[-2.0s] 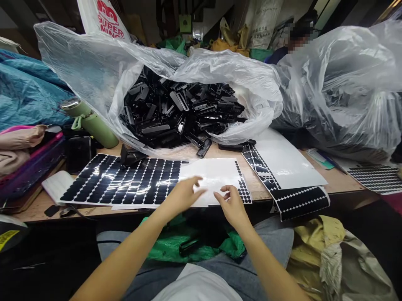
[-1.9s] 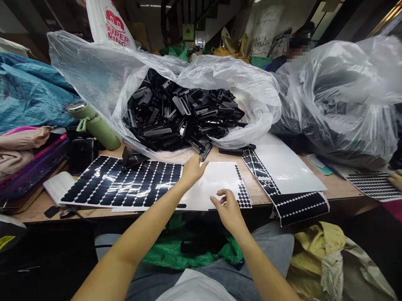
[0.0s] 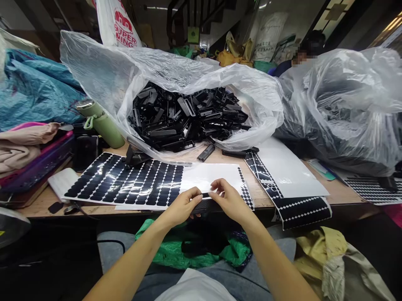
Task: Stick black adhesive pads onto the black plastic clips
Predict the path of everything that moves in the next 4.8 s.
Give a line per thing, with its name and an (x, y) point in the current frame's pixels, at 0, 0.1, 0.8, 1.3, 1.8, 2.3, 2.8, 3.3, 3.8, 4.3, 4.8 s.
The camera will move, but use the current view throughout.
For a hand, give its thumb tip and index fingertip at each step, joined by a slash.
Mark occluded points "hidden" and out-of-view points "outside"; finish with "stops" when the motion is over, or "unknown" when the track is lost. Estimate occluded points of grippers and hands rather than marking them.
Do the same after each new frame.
black plastic clip: (201, 206) (203, 203) (204, 207) (205, 210) (206, 211) (211, 200) (219, 199) (221, 203) (217, 220) hidden hidden
black plastic clip: (206, 152) (206, 152) (206, 152) (206, 152) (206, 152) (206, 152) (206, 152) (206, 152) (206, 152) (208, 148) (192, 148)
left hand: (204, 195)/(202, 202) (204, 193)/(203, 200) (208, 199)/(212, 205) (208, 201)/(213, 208) (210, 202)/(213, 207) (209, 194)/(213, 202) (216, 191)/(219, 197) (220, 193)/(224, 201) (218, 208)/(219, 221) (212, 154)/(205, 150) (193, 152)/(188, 146)
right hand: (213, 191)/(213, 188) (214, 189)/(215, 189) (212, 206)/(212, 214) (213, 208)/(214, 216) (214, 207)/(214, 215) (239, 196)/(240, 197) (242, 196)/(240, 200) (232, 199)/(231, 203) (229, 201)/(236, 198) (224, 208)/(224, 207) (222, 194)/(221, 190)

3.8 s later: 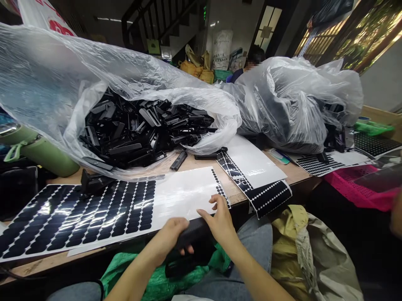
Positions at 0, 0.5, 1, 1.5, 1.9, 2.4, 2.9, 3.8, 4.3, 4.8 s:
black plastic clip: (179, 161) (180, 157) (163, 160) (147, 195) (179, 204) (180, 204) (187, 203) (181, 205) stops
sheet of oblong black pads: (87, 214) (87, 214) (87, 214) (73, 222) (104, 227) (114, 221) stops
white sheet with round black pads: (190, 192) (190, 192) (187, 196) (193, 195) (203, 189) stops
left hand: (192, 221)/(194, 234) (182, 163)/(176, 161) (162, 165)/(156, 160) (142, 206)/(139, 193) (172, 212)/(174, 199) (173, 207)/(166, 197) (178, 208)/(177, 197) stops
right hand: (203, 210)/(209, 204) (199, 218)/(200, 216) (197, 203)/(197, 198) (175, 203)/(177, 186) (182, 180)/(185, 177) (214, 170)/(212, 169) (209, 175)/(207, 177) (186, 190)/(186, 188) (179, 182)/(184, 179) (178, 181)/(178, 183)

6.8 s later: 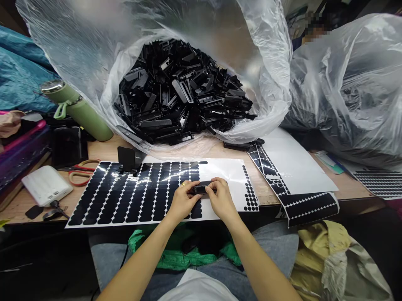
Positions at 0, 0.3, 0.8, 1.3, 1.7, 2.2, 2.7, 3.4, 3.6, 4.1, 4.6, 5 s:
black plastic clip: (202, 188) (202, 188) (204, 188) (203, 188) (203, 189) (219, 233) hidden hidden hidden hidden hidden hidden
black plastic clip: hidden hidden hidden hidden hidden hidden hidden (185, 190) (183, 192) (195, 207) (198, 209) (201, 210)
oblong black adhesive pad: (203, 163) (203, 163) (203, 163) (203, 163) (203, 163) (203, 163) (201, 166) (203, 163) (204, 176) (199, 205) hidden hidden
left hand: (201, 194)/(202, 182) (202, 194)/(202, 181) (202, 194)/(202, 182) (202, 194)/(202, 182) (202, 194)/(202, 182) (205, 226)/(212, 203) (161, 135)/(164, 136) (183, 201)/(183, 199) (176, 188)/(179, 189) (195, 196)/(203, 191) (198, 197)/(206, 194) (200, 198)/(208, 195)
right hand: (209, 186)/(208, 191) (209, 186)/(208, 190) (209, 186)/(209, 190) (209, 187)/(208, 191) (208, 187)/(207, 190) (206, 162)/(210, 161) (204, 164)/(205, 162) (208, 162)/(207, 165) (212, 172)/(211, 175) (204, 205)/(205, 211) (207, 206)/(208, 212) (210, 206)/(208, 212)

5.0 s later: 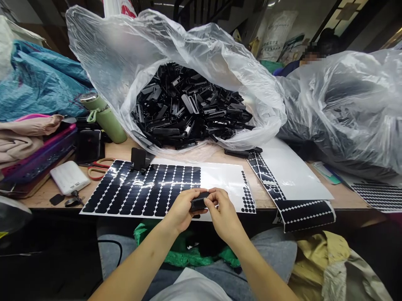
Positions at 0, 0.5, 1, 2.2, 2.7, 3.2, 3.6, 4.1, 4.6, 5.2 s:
black plastic clip: (201, 201) (209, 196) (209, 195) hidden hidden hidden hidden hidden hidden hidden
black plastic clip: hidden hidden hidden hidden (175, 154) (170, 180) (168, 180) (181, 188) (186, 191) (188, 193)
oblong black adhesive pad: hidden hidden hidden hidden hidden hidden (194, 167) (179, 185) hidden hidden
left hand: (201, 192)/(208, 190) (201, 189)/(207, 188) (205, 188)/(209, 186) (168, 137)/(171, 126) (179, 158)/(178, 161) (171, 180)/(172, 182) (165, 177)/(166, 181) (180, 180)/(183, 186) (187, 184)/(187, 190) (190, 185)/(188, 190)
right hand: (209, 199)/(208, 204) (245, 186)/(244, 186) (221, 190)/(221, 194) (219, 196)/(222, 194) (197, 167)/(200, 165) (198, 166)/(199, 167) (197, 166)/(199, 170) (183, 186)/(186, 194) (184, 190)/(185, 197) (186, 191)/(187, 198)

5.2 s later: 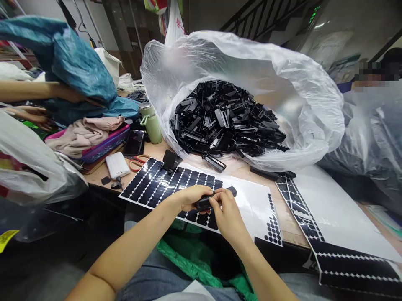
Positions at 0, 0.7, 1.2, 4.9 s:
black plastic clip: (214, 200) (217, 200) (183, 193) (202, 194)
left hand: (217, 192)/(214, 197) (213, 193)/(213, 198) (175, 189)/(176, 194) unknown
right hand: (213, 197)/(213, 204) (271, 193)/(270, 196) (227, 173)/(227, 178) (202, 201)/(206, 193)

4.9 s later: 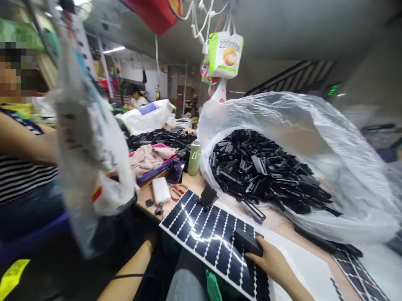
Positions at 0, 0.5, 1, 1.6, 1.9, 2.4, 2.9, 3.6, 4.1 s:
black plastic clip: (249, 242) (248, 239) (260, 244) (282, 247) (278, 244) hidden hidden hidden hidden
black plastic clip: hidden hidden hidden (250, 231) (265, 259) (279, 258) (282, 264) (274, 258) (273, 259)
right hand: (250, 252)/(252, 243) (249, 246)/(252, 239) (266, 258)/(261, 242) (297, 267)/(297, 250) (289, 262)/(291, 254) (330, 265)/(325, 261) (342, 273)/(343, 275) (291, 263)/(290, 267) (288, 246)/(287, 246)

